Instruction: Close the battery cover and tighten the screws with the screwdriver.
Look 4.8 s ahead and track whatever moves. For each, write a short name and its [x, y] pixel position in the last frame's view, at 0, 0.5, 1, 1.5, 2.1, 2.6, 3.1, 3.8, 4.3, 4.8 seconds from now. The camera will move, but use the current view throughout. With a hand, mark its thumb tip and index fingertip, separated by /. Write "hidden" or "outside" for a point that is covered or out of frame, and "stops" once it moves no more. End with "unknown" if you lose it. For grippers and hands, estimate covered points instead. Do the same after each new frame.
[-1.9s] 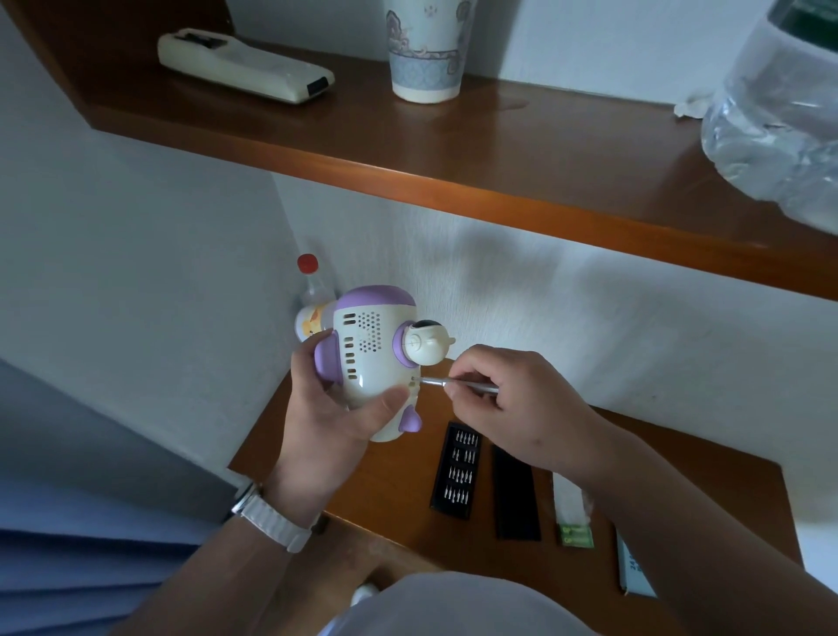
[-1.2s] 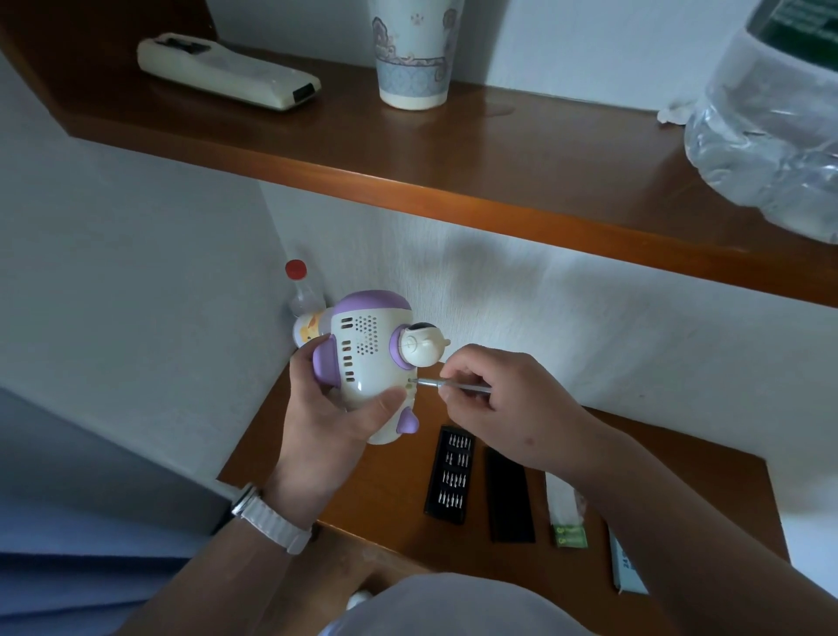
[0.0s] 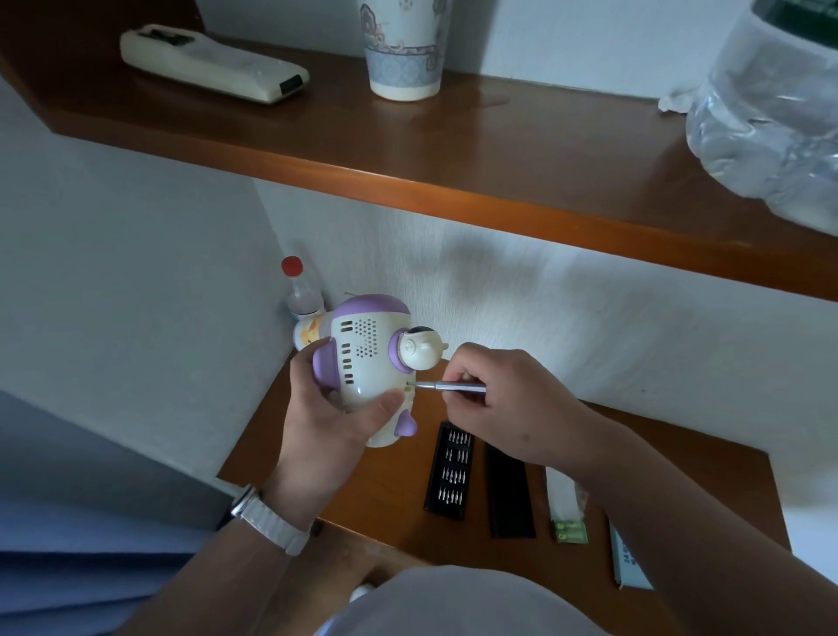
white and purple toy airplane: [372, 366] [362, 364] [362, 372] [367, 392] [370, 404] [367, 402] [372, 397] stops
silver screwdriver: [457, 386] [448, 388] [445, 394] [443, 400] [446, 417] [433, 402] [419, 394] [389, 392] [403, 432] [436, 431]
left hand: [400, 397]/[339, 340] [395, 392]/[332, 341] [388, 403]/[339, 354] [376, 405]/[373, 378] [371, 421]/[378, 403] [369, 416]/[357, 397] [337, 407]/[326, 400] [389, 399]/[402, 400] [413, 413]/[415, 416] [433, 437]/[438, 441]
right hand: [445, 395]/[449, 395] [431, 400]/[436, 398] [433, 401]/[441, 410] [444, 405]/[444, 422] [447, 423]/[440, 435] [432, 407]/[426, 419] [418, 398]/[412, 409] [398, 401]/[385, 419] [419, 403]/[411, 410] [439, 420]/[435, 422]

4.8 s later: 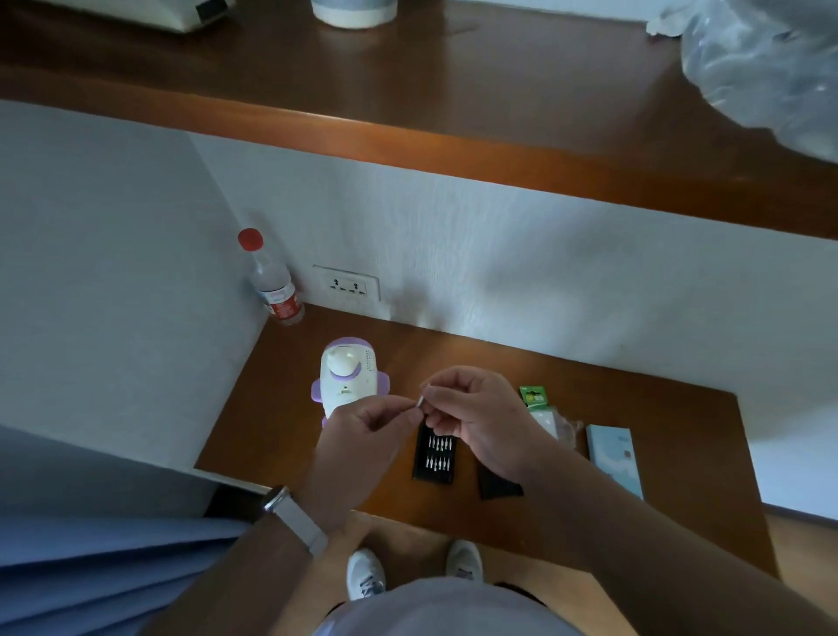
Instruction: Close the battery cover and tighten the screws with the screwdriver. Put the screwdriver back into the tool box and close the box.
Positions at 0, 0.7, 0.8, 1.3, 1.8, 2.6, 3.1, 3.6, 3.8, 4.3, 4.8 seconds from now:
silver screwdriver: [419, 405] [419, 427] [423, 423] [429, 422] [424, 421] [424, 418] [420, 403] [399, 378] [390, 381] [392, 374] [406, 368]
black screwdriver bit tray: [436, 451] [436, 451] [436, 451] [436, 451] [438, 440] [436, 434] [434, 419] [418, 396] [410, 399] [411, 395] [423, 389]
black tool box sleeve: [495, 483] [495, 483] [495, 483] [495, 483] [495, 483] [495, 483] [495, 483] [488, 434] [485, 435] [482, 438] [504, 426]
left hand: [417, 412]/[422, 415] [418, 436]/[416, 439] [422, 432]/[420, 434] [431, 430]/[421, 431] [426, 429]/[421, 432] [432, 426]/[420, 417] [435, 416]/[419, 396] [418, 395]/[403, 373] [409, 398]/[396, 377] [413, 392]/[399, 372] [425, 387]/[414, 366]
right hand: [422, 394]/[418, 397] [457, 424]/[453, 423] [454, 422]/[451, 424] [441, 421]/[437, 423] [439, 421]/[448, 405] [438, 418]/[454, 408] [471, 410]/[477, 406] [469, 437]/[512, 408] [467, 440]/[506, 411] [477, 430]/[466, 417] [492, 390]/[475, 392]

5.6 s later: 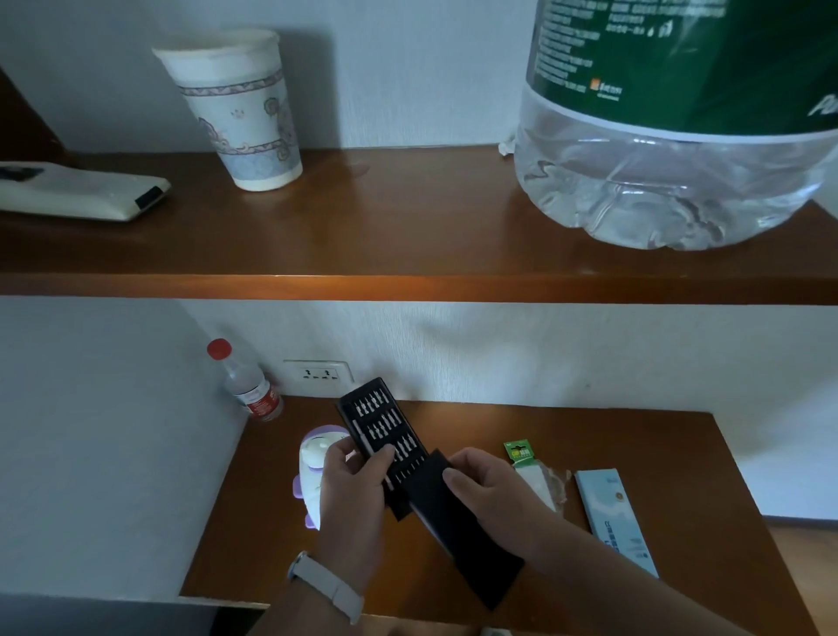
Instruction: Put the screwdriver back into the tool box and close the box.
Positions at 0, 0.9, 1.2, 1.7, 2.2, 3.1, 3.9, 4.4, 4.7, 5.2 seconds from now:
silver screwdriver: [363, 438] [370, 419] [385, 415] [366, 420] [366, 429] [384, 414] [384, 416] [384, 415] [382, 400] [382, 389]
black screwdriver bit tray: [389, 443] [389, 412] [401, 404] [384, 408] [380, 412] [398, 401] [397, 399] [394, 394] [393, 382] [392, 372]
black tool box sleeve: [462, 530] [468, 511] [469, 509] [475, 520] [477, 533] [478, 518] [496, 520] [505, 511] [501, 499] [508, 482]
left hand: [390, 450]/[375, 436] [397, 439]/[386, 420] [406, 449]/[397, 405] [400, 453]/[377, 408] [401, 476]/[385, 429] [411, 471]/[401, 425] [417, 464]/[403, 426] [427, 464]/[400, 420] [422, 455]/[400, 413] [425, 440]/[403, 399]
right hand: [442, 470]/[436, 478] [447, 442]/[427, 444] [449, 442]/[429, 444] [456, 453]/[438, 453] [455, 459]/[434, 458] [455, 446]/[435, 450] [474, 455]/[448, 430] [473, 448]/[448, 422] [474, 438]/[451, 412] [476, 426]/[452, 395]

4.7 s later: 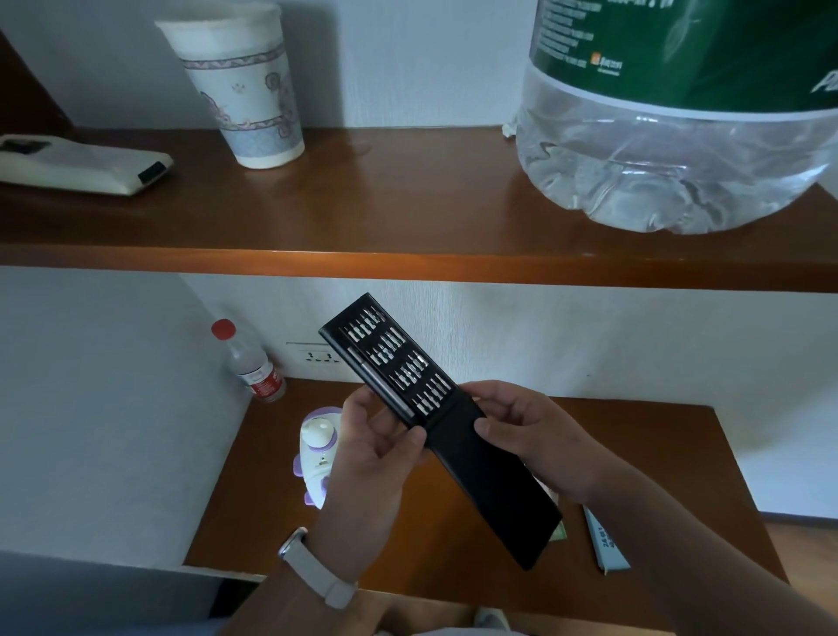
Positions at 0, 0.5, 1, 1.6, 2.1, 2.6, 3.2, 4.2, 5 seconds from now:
silver screwdriver: [380, 380] [380, 370] [383, 371] [384, 391] [392, 392] [396, 392] [389, 387] hidden hidden
black tool box sleeve: [494, 480] [501, 463] [502, 462] [485, 459] [479, 458] [474, 468] [461, 455] [428, 428] [432, 417]
left hand: [418, 435]/[398, 394] [421, 420]/[400, 380] [428, 415]/[398, 375] [425, 426]/[405, 382] [430, 429]/[391, 359] [417, 412]/[400, 381] [416, 410]/[396, 383] [404, 393]/[410, 395] [417, 416]/[418, 406]
right hand: [469, 420]/[448, 394] [471, 408]/[449, 378] [475, 403]/[451, 384] [452, 397]/[438, 404] [453, 401]/[439, 401] [439, 389]/[450, 412] [445, 403]/[440, 407] [433, 388]/[435, 409] [437, 398]/[429, 405]

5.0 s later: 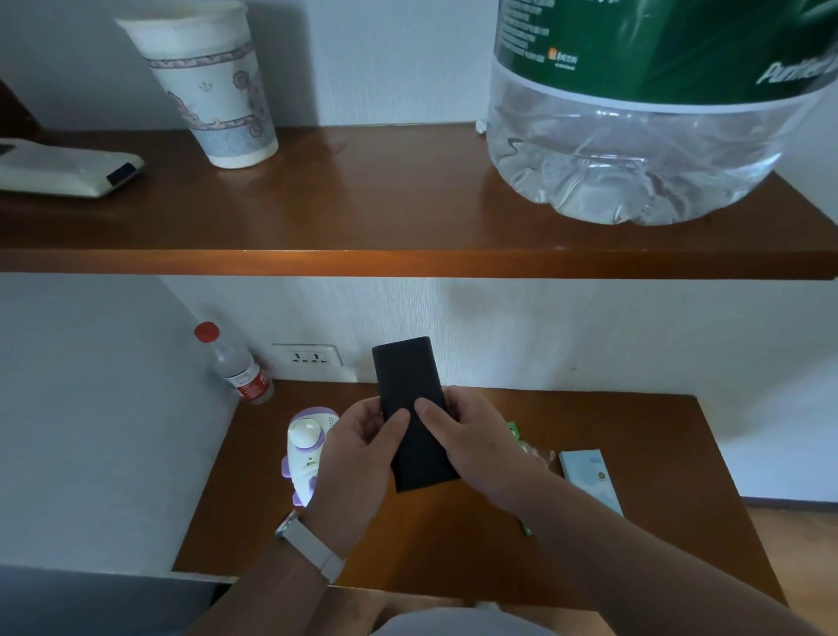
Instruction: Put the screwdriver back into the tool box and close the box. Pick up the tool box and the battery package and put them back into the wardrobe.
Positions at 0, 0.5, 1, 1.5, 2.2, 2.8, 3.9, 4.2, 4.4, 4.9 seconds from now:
black tool box sleeve: [415, 413] [408, 435] [408, 454] [407, 456] [425, 446] [434, 453] [486, 437] [519, 428] [534, 425] [640, 500]
green and white battery package: [526, 447] [526, 447] [520, 467] [530, 459] [587, 479] [593, 474] [608, 469] [654, 447] [694, 454] outside
light blue cardboard box: [591, 479] [591, 479] [591, 479] [591, 479] [591, 479] [661, 461] [804, 470] outside hidden hidden
left hand: [401, 413]/[402, 403] [405, 432]/[400, 420] [403, 449]/[397, 440] [403, 452]/[398, 441] [421, 442]/[415, 429] [430, 445]/[423, 434] [486, 433]/[478, 421] [518, 423]/[511, 412] [532, 420]/[531, 409] [640, 480]/[641, 467]
right hand: [419, 394]/[412, 401] [472, 436]/[475, 456] [512, 503]/[542, 499] [526, 500]/[553, 484] [572, 526]/[612, 506] [572, 514]/[619, 504] [595, 511]/[607, 491] [636, 494]/[648, 471] [668, 506]/[684, 485] outside

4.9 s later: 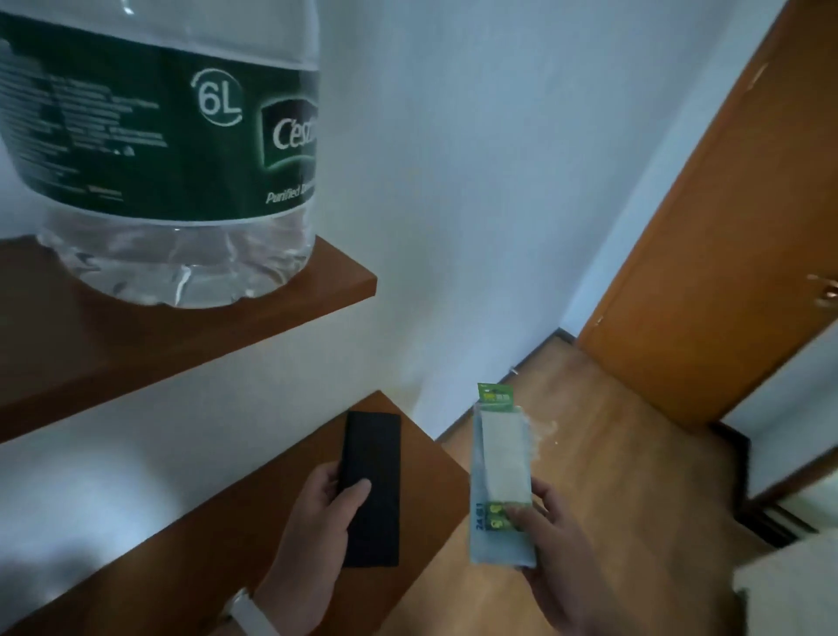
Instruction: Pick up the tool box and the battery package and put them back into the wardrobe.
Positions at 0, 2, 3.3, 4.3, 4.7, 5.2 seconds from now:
black tool box sleeve: [371, 489] outside outside outside outside outside
green and white battery package: [504, 456] outside outside outside outside outside
light blue cardboard box: [501, 489] outside outside outside outside outside
left hand: [363, 475]/[360, 465] outside outside outside outside outside
right hand: [498, 525]/[497, 487] outside outside outside outside outside

